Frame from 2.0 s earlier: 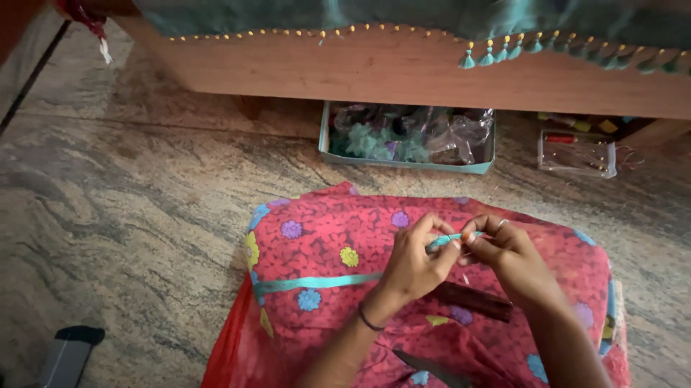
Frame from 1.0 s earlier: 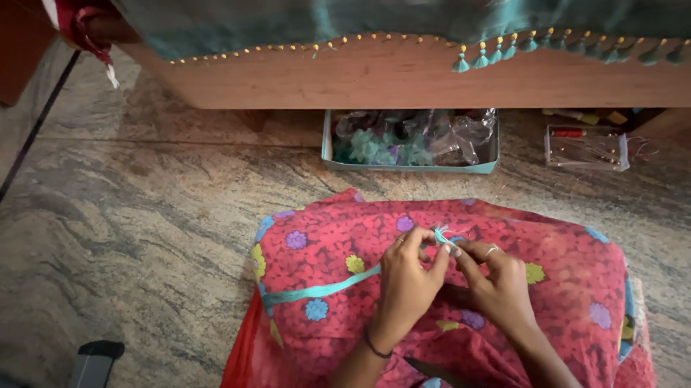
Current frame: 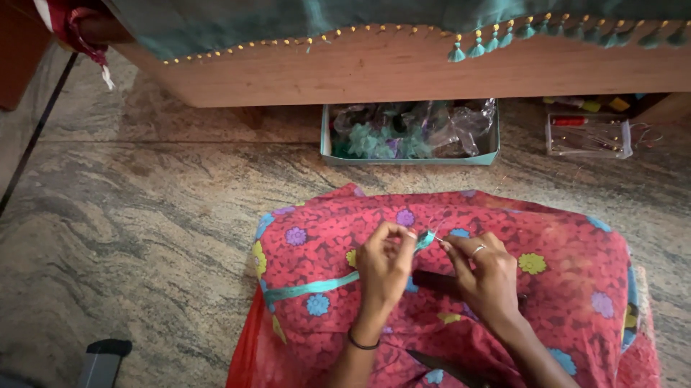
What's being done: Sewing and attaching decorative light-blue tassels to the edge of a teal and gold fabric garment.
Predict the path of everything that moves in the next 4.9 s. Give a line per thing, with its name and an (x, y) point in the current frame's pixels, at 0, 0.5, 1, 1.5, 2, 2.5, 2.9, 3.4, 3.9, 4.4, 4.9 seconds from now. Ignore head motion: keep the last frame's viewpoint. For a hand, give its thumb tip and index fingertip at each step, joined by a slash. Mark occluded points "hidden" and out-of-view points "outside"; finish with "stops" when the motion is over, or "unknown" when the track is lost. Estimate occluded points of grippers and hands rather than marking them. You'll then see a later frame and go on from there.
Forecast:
light-blue thread bundle: (343, 281) (345, 278) (344, 279) (372, 262) (456, 252) (486, 191) (478, 206) (486, 201) (477, 205) (469, 172) (503, 181)
long sewing needle: (439, 240) (435, 244) (436, 243) (434, 242) (480, 211) (487, 146) (500, 124) (509, 118) (494, 119) (522, 122) (485, 95)
left hand: (413, 237)/(414, 241) (424, 239)/(420, 238) (426, 248)/(424, 248) (459, 303)/(451, 303) (438, 314)/(435, 310) (465, 155)/(477, 125) (486, 149)/(487, 133) (485, 167)/(484, 163) (476, 148)/(474, 133) (509, 118)/(519, 113) (487, 115)/(490, 115)
right hand: (449, 246)/(450, 237) (443, 251)/(443, 243) (447, 250)/(442, 241) (444, 245)/(450, 241) (484, 214)/(491, 215) (501, 144)/(517, 129) (517, 107)/(508, 106) (505, 103)/(499, 111) (492, 104)/(483, 105) (524, 156)/(541, 132) (514, 197)/(498, 196)

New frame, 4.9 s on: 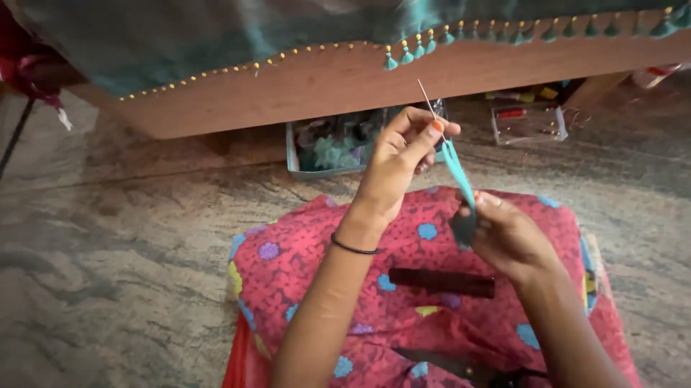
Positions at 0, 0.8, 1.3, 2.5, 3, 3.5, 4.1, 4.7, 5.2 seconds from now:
light-blue thread bundle: (462, 185) (572, 212) (550, 246) (558, 249) (552, 248) (548, 250) (550, 247) (539, 259) (539, 262)
long sewing needle: (432, 109) (555, 213) hidden hidden hidden hidden hidden hidden hidden
dark brown comb: (442, 282) (598, 296) (548, 246) hidden (612, 199) (643, 208) (647, 216) (648, 222) (648, 228)
left hand: (436, 127)/(440, 127) (548, 233)/(562, 230) (504, 291)/(516, 291) (498, 268)/(507, 272) (495, 277)/(502, 281) (483, 277)/(488, 280) (477, 279)/(482, 279) (461, 282)/(468, 275) (461, 279)/(466, 272)
right hand: (476, 198)/(462, 199) (586, 319)/(577, 320) (566, 266)/(573, 261) (590, 267)/(594, 253) (583, 243)/(582, 239) (604, 254)/(602, 250) (632, 236)/(639, 228) (595, 271)/(606, 266) (622, 247)/(623, 253)

